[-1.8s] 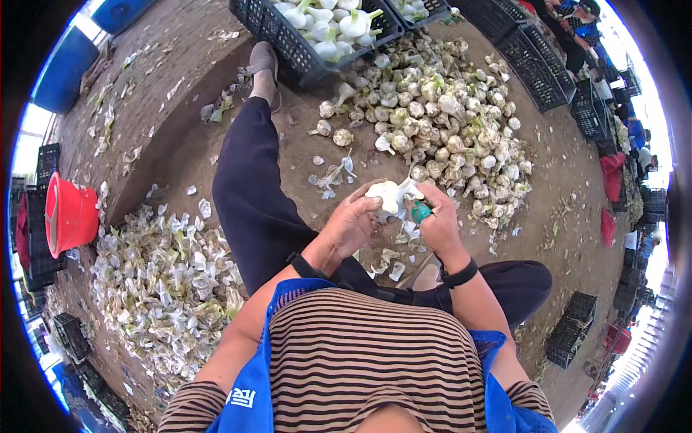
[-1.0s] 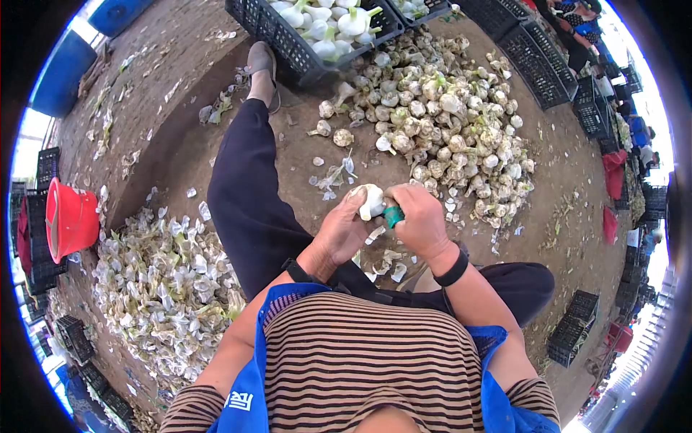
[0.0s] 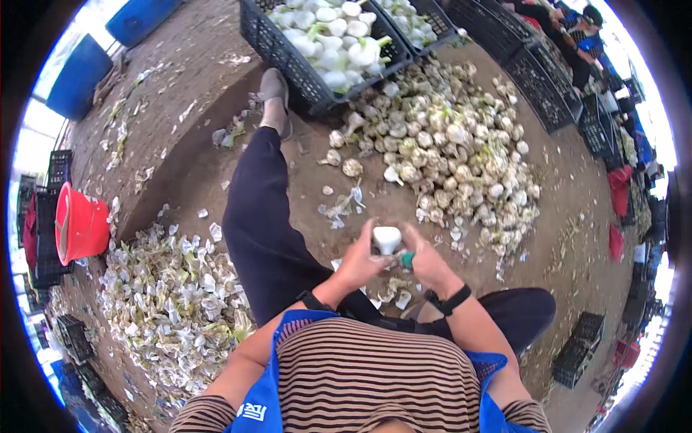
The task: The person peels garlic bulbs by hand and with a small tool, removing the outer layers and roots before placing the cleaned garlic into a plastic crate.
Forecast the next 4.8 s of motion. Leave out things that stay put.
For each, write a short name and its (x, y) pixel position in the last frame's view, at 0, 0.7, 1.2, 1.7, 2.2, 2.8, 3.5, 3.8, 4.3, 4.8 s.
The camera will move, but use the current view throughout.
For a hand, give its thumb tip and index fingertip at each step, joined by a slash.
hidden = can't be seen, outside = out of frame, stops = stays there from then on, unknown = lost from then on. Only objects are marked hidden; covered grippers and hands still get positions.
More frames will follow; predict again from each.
small knife with green handle: (405, 260) (350, 172) (402, 211) (413, 239) (407, 241) (448, 220) (393, 241) (383, 237) (412, 250) (419, 141)
garlic bulb with green stem: (351, 168) (349, 165) (376, 213) (390, 228) (383, 228) (390, 240) (361, 220) (363, 224) (378, 235) (392, 141)
left hand: (387, 259)/(375, 222) (365, 220)/(357, 199) (376, 222)/(367, 205) (399, 246)/(390, 214) (360, 219)/(380, 216) (378, 246)/(393, 223) (349, 215)/(365, 211) (354, 219)/(370, 216) (384, 251)/(381, 222) (370, 237)/(361, 212)
right hand: (398, 256)/(393, 223) (357, 167)/(357, 152) (389, 207)/(386, 203) (403, 228)/(404, 228) (402, 232)/(404, 216) (433, 209)/(436, 198) (386, 232)/(394, 221) (388, 230)/(384, 218) (420, 248)/(408, 240) (408, 130)/(392, 129)

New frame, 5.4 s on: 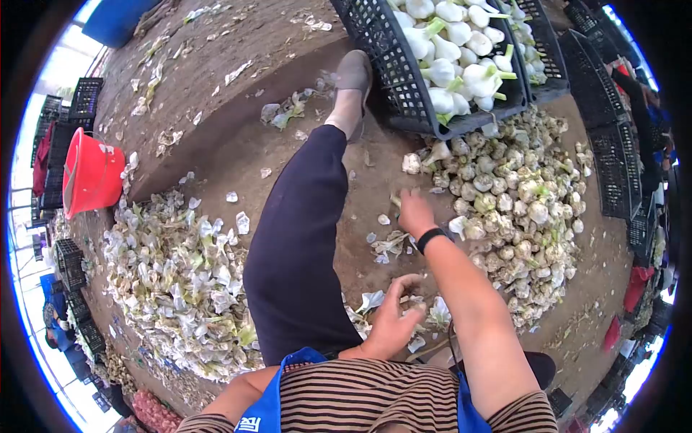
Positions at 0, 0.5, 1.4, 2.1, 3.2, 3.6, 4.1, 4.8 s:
small knife with green handle: (491, 312) (463, 346) (465, 357) (448, 355) (464, 359) (508, 273) (464, 237) (465, 344)
small garlic bulb with stem: (404, 201) (452, 316) (445, 331) (445, 337) (443, 333) (492, 270) hidden hidden
left hand: (422, 307)/(417, 279) (451, 332)/(456, 308) (435, 323)/(449, 324) (438, 352)/(450, 328) (440, 350)/(447, 317) (433, 329)/(435, 309) (447, 326)/(449, 306) (450, 359)/(452, 323)
right hand: (405, 209)/(404, 198) (454, 336)/(467, 309) (458, 350)/(463, 344) (459, 351)/(462, 329) (458, 351)/(464, 331) (508, 261)/(501, 259) (474, 232)/(474, 223) (461, 339)/(471, 329)

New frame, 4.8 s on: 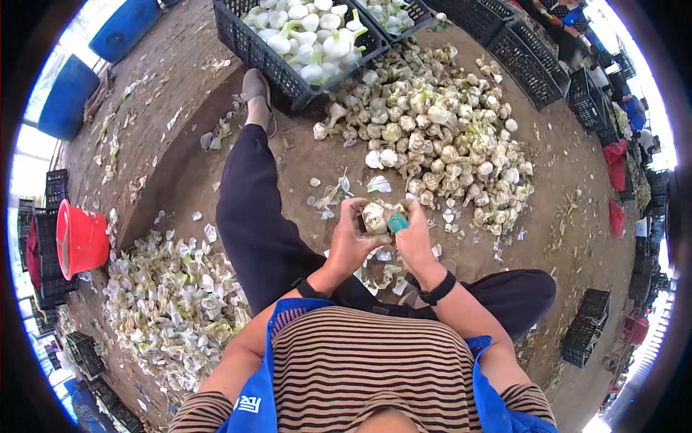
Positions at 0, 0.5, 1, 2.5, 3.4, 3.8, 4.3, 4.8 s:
small knife with green handle: (397, 222) (390, 235) (448, 208) (400, 236) (397, 198) (379, 176) (420, 244) (419, 243)
large garlic bulb: (375, 216) (361, 218) (374, 230) (380, 228) (306, 34) hidden hidden hidden
round garlic bulb: (388, 158) (388, 158) (388, 158) (388, 158) (388, 158) (386, 166) (387, 229) (394, 233)
left hand: (388, 239)/(367, 202) (341, 200)/(368, 204) (359, 222)/(379, 214) (377, 246)/(373, 208) (296, 28)/(308, 34) (351, 173)/(358, 175) (401, 245)/(391, 217) (407, 252)/(404, 221)
right hand: (387, 216)/(394, 205) (379, 226)/(378, 192) (432, 194)/(421, 179) (393, 231)/(391, 221) (403, 193)/(400, 177) (389, 171)/(394, 155) (411, 236)/(418, 223) (413, 236)/(417, 232)

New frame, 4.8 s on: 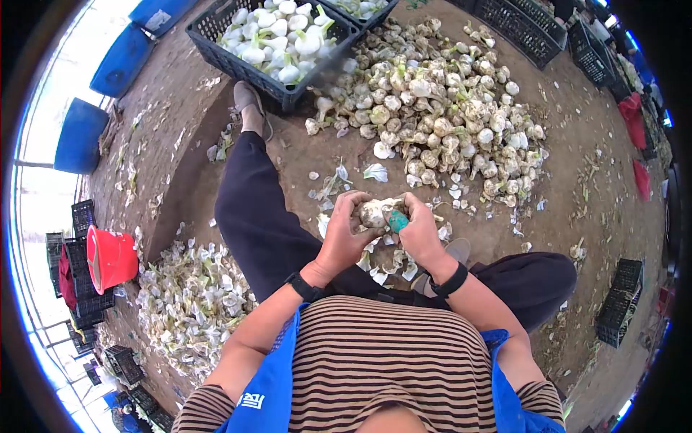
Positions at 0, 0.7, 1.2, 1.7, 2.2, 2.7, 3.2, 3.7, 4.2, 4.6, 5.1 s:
small knife with green handle: (397, 221) (389, 213) (379, 219) (414, 206) (376, 223) (397, 234) (408, 220) (415, 212) (403, 216) (391, 226) (393, 226)
round garlic bulb: (373, 213) (369, 208) (361, 208) (365, 214) (355, 207) (370, 221) (363, 214) outside hidden hidden hidden
garlic bulb with long stem: hidden hidden hidden hidden hidden (416, 208) (416, 208) (415, 202) (370, 200) (365, 223) (359, 212)
left hand: (381, 231)/(370, 198) (374, 225)/(363, 190) (347, 206)/(361, 196) (349, 218)/(360, 194) (346, 205)/(356, 196) (367, 230)/(366, 208) (357, 197)/(370, 202) outside (373, 207)/(377, 189) (375, 244)/(360, 209) (364, 220)/(359, 197)
right hand: (388, 214)/(394, 209) (381, 206)/(385, 199) (379, 205)/(374, 196) (413, 197)/(417, 186) (380, 218)/(374, 206) (408, 231)/(407, 221) (430, 236)/(431, 235) (421, 210)/(426, 203) (390, 213)/(388, 198) (377, 220)/(377, 215) (382, 216)/(380, 205)

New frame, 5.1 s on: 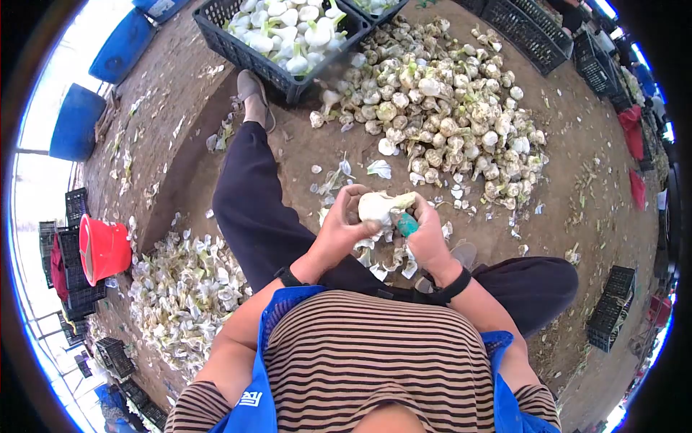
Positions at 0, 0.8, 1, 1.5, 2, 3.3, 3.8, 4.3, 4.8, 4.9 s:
small knife with green handle: (405, 224) (415, 236) (396, 221) (390, 230) (414, 224) (407, 165) (407, 214) (408, 179) (392, 224) (412, 225)
garlic bulb with long stem: (375, 208) (369, 210) (365, 207) (369, 216) (387, 226) hidden hidden hidden hidden hidden
small white garlic bulb: (387, 146) (387, 146) (387, 146) (387, 146) (387, 146) (376, 175) (319, 109) hidden hidden hidden
left hand: (379, 217)/(372, 193) (353, 206)/(369, 196) (354, 198)/(369, 195) (367, 206)/(374, 206) (390, 249)/(378, 202) (373, 161)/(371, 153) (308, 88)/(330, 90) (366, 138)/(373, 135) (389, 204)/(384, 186) (389, 215)/(385, 192)
right hand: (395, 214)/(393, 202) (427, 223)/(426, 216) (393, 215)/(391, 204) (398, 225)/(393, 211) (411, 224)/(409, 216) (396, 157)/(388, 155) (402, 209)/(398, 203) (414, 179)/(431, 174) (385, 212)/(398, 179) (392, 223)/(401, 190)

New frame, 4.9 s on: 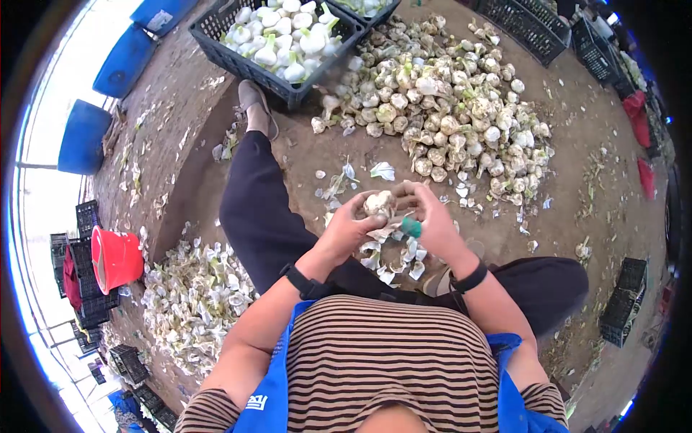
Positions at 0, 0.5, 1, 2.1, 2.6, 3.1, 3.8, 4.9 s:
small knife with green handle: (409, 227) (418, 219) (388, 220) (390, 215) (399, 206) (393, 214) (417, 218) (407, 219)
garlic bulb with papery skin: (378, 206) (377, 215) (369, 209) (367, 202) (372, 209) (368, 204) (365, 203) (367, 198)
left hand: (386, 217)/(382, 195) (382, 234)/(383, 204) (375, 224)/(370, 201) (374, 217)/(366, 192) (373, 224)/(367, 198) (374, 219)/(365, 193) (366, 226)/(363, 191) (363, 214)/(360, 185)
right hand: (387, 226)/(397, 192) (397, 214)/(399, 208) (396, 211)/(391, 199) (389, 208)/(388, 198) (402, 204)/(401, 193) (394, 207)/(388, 194) (426, 213)/(425, 205) (400, 209)/(400, 193)

